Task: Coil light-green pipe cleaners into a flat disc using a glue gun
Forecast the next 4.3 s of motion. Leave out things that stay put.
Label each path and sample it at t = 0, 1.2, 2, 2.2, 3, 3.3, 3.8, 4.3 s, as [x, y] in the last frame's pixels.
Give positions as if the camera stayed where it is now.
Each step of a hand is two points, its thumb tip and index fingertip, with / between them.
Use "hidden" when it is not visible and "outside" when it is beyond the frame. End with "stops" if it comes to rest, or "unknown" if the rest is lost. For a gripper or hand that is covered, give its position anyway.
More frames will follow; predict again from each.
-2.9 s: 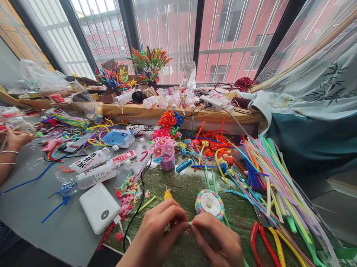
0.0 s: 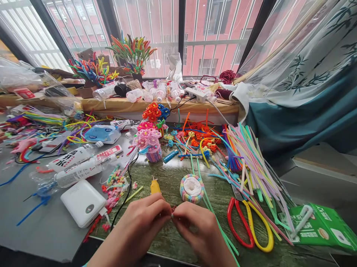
light-green pipe cleaner: [172, 215] [168, 210] [177, 206] [177, 204] [172, 210] [172, 204] [172, 200] [168, 215]
left hand: [169, 213]/[169, 224] [166, 208]/[166, 216] [168, 207]/[174, 210] [173, 207]/[176, 213] [168, 208]/[169, 219] [168, 204]/[168, 212] [174, 204]/[171, 210] [164, 214]/[163, 227]
right hand: [173, 219]/[170, 229] [172, 213]/[168, 217] [176, 211]/[177, 218] [175, 209]/[176, 214] [174, 212]/[172, 218] [171, 206]/[172, 214] [173, 201]/[172, 207] [169, 217]/[167, 221]

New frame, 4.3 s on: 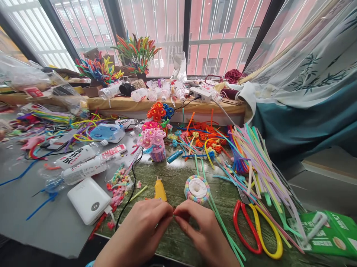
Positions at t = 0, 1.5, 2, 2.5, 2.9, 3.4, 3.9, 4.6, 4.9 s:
light-green pipe cleaner: [174, 215] [179, 201] [168, 206] [169, 203] [173, 206] [170, 200] [173, 215] stops
left hand: [169, 214]/[169, 227] [173, 203]/[171, 208] [165, 202]/[163, 212] [166, 204]/[163, 212] [169, 204]/[167, 213] [168, 205]/[168, 210] [169, 215]/[167, 223] [166, 213]/[167, 221] [168, 216]/[168, 225]

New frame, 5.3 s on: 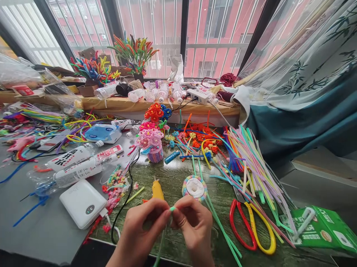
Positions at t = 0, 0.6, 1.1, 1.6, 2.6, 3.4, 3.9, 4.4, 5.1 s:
light-green pipe cleaner: [172, 209] [173, 219] [173, 211] [168, 214] [164, 214] [166, 220] [171, 207] [173, 218] [179, 204]
left hand: [170, 212]/[169, 219] [170, 216]/[168, 228] [167, 215]/[167, 221] [161, 214]/[163, 223] [158, 216]/[158, 222] [161, 221]/[161, 231] [166, 212]/[168, 218] [168, 216]/[168, 228] [174, 209]/[176, 216]
right hand: [171, 208]/[172, 217] [174, 218]/[172, 229] [169, 211]/[171, 221] [167, 217]/[166, 216] [159, 216]/[166, 226] [175, 219]/[166, 226] [171, 206]/[170, 212] [171, 219]/[173, 224] [179, 205]/[180, 213]

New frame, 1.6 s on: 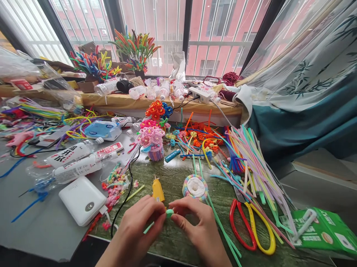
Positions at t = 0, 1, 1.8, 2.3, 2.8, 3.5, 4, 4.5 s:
light-green pipe cleaner: [169, 213] [165, 213] [167, 218] [172, 205] [174, 217] [180, 203] [177, 211] [178, 205]
left hand: [162, 212]/[164, 221] [159, 214]/[159, 221] [162, 219]/[161, 229] [167, 211]/[169, 216] [168, 215]/[169, 226] [175, 208]/[177, 215] [172, 207]/[173, 218] [175, 208]/[174, 215]
right hand: [168, 215]/[167, 214] [160, 214]/[167, 224] [175, 217]/[167, 225] [172, 204]/[171, 211] [171, 217]/[174, 222] [181, 204]/[181, 211] [178, 210]/[175, 216] [179, 205]/[179, 211]

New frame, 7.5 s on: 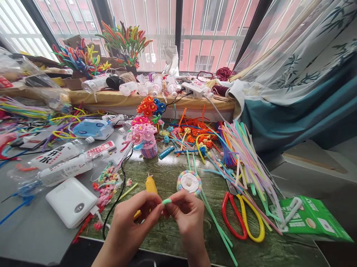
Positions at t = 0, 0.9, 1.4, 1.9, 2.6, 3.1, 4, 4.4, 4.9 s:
light-green pipe cleaner: [166, 202] [164, 206] [168, 199] [168, 209] [170, 204] [174, 202] [174, 209] [175, 206] [170, 210]
left hand: [162, 206]/[162, 211] [159, 205]/[160, 214] [163, 206]/[163, 211] [162, 208]/[163, 215] [163, 207]/[164, 214] [167, 205]/[170, 212] [169, 207]/[172, 216] [170, 208]/[171, 215] [165, 209]/[164, 220]
right hand: [162, 204]/[166, 207] [165, 203]/[164, 210] [168, 198]/[169, 205] [168, 209]/[167, 216] [169, 206]/[172, 210] [173, 204]/[175, 208] [174, 211]/[170, 218] [174, 207]/[176, 213] [170, 211]/[168, 214]

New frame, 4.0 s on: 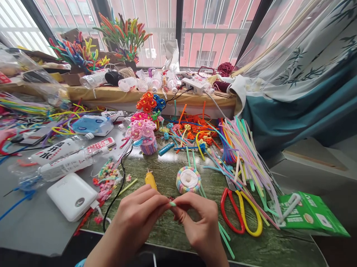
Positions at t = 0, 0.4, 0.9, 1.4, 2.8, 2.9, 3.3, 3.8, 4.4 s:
light-green pipe cleaner: [172, 204] [173, 201] [169, 204] [176, 197] [181, 209] [181, 210] [178, 215] [179, 199] [177, 204]
left hand: [167, 202]/[170, 211] [168, 203]/[169, 209] [163, 204]/[163, 214] [172, 197]/[170, 207] [176, 203]/[172, 214] [178, 204]/[171, 216] [182, 211]/[169, 220] [184, 207]/[176, 207] [182, 211]/[172, 215]
right hand: [172, 206]/[168, 212] [172, 202]/[174, 208] [168, 206]/[166, 209] [177, 198]/[177, 204] [179, 204]/[182, 213] [181, 201]/[181, 214] [178, 207]/[179, 215] [181, 196]/[182, 203] [173, 212]/[176, 211]

